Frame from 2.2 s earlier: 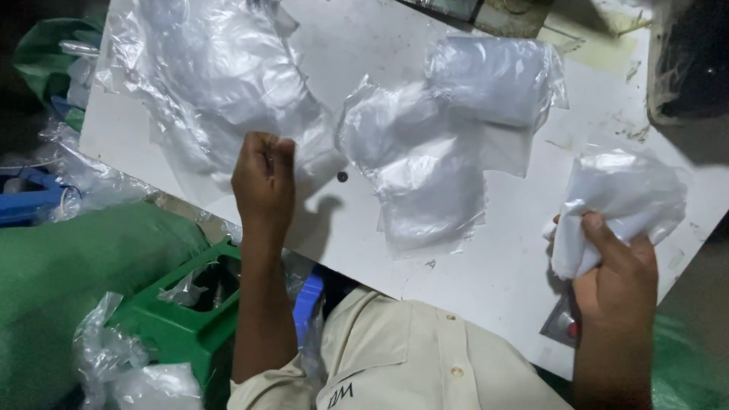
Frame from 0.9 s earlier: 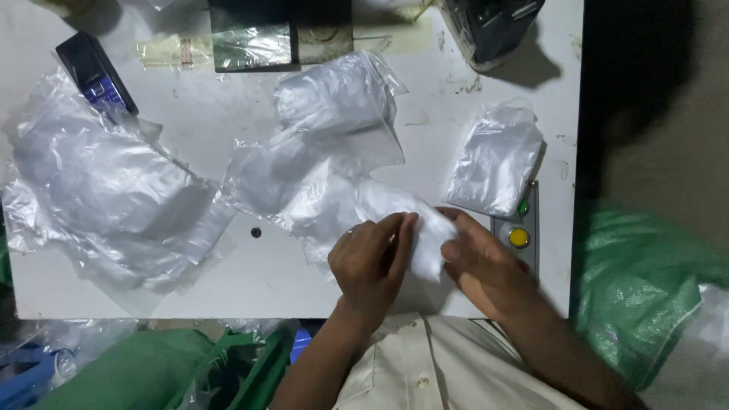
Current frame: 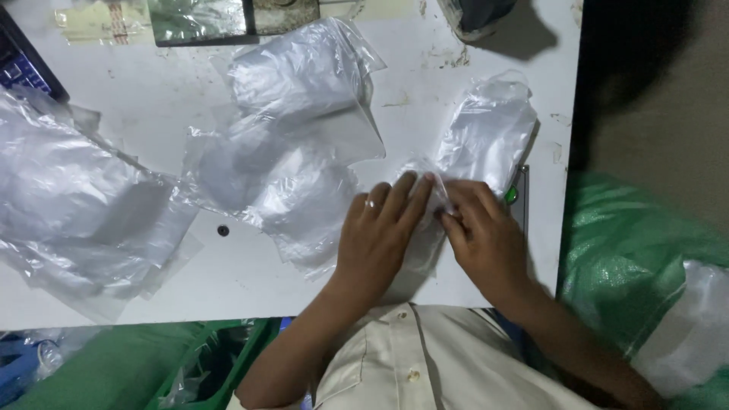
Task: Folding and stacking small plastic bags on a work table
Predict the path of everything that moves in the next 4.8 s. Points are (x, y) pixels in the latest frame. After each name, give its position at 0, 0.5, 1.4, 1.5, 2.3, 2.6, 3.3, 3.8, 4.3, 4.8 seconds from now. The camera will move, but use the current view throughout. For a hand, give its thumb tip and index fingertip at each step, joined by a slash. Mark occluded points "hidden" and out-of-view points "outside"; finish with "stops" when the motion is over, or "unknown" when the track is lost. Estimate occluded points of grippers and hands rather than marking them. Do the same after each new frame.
bundle of small clear plastic bags: (419, 216) (416, 263) (394, 207) (380, 193) (390, 171) (444, 184) (447, 127) stops
bundle of small clear plastic bags: (277, 188) (277, 188) (277, 188) (277, 188) (277, 188) (277, 188) (294, 174) (307, 171) (393, 293) (403, 280)
left hand: (413, 208)/(419, 182) (411, 253)/(406, 233) (388, 242)/(381, 248) (393, 229)/(388, 232) (410, 209)/(410, 209) (347, 222)/(340, 213) (270, 171)/(194, 176) (283, 183)/(262, 185) (367, 337)/(366, 327) (371, 264)/(333, 264)
right hand: (438, 216)/(445, 194) (428, 256)/(431, 224) (522, 39)/(536, 31) outside (438, 189)/(452, 199) (431, 161)/(448, 136) (356, 162)/(352, 153) (391, 136)/(384, 125) (437, 295)/(401, 267) (414, 305)/(411, 271)

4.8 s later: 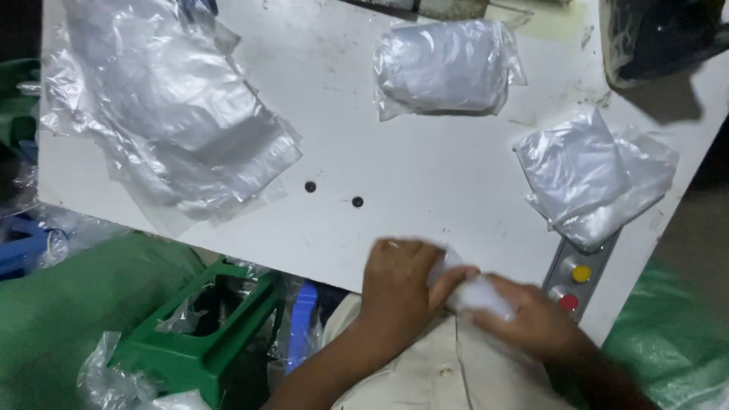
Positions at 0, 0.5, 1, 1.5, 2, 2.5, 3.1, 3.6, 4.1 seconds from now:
bundle of small clear plastic bags: (469, 290) (474, 240) (490, 226) (469, 221) (439, 214) (472, 190) (451, 205) (437, 253) (443, 262)
left hand: (465, 265)/(426, 253) (402, 226)/(406, 218) (260, 156)/(262, 158) (404, 184)/(410, 200) (477, 230)/(462, 225) (472, 223)/(458, 206) (436, 192)/(445, 170) (428, 232)/(430, 220) (435, 244)/(433, 227)
right hand: (468, 317)/(468, 284) (456, 248)/(459, 221) (479, 227)/(499, 195) (467, 223)/(482, 204) (468, 243)/(477, 190) (514, 211)/(500, 200) (457, 209)/(481, 182) (435, 252)/(488, 184) (439, 265)/(459, 202)

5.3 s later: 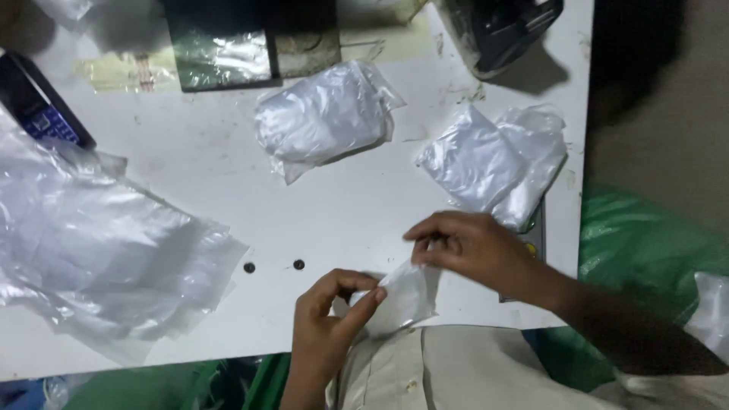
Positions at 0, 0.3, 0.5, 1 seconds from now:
bundle of small clear plastic bags: (399, 298) (351, 254) (357, 255) (381, 243)
left hand: (376, 288)/(371, 287) (368, 283)/(363, 290) (382, 286)/(378, 288) (411, 265)/(413, 270)
right hand: (419, 248)/(411, 228) outside (536, 10)/(561, 25) (426, 250)/(435, 266)

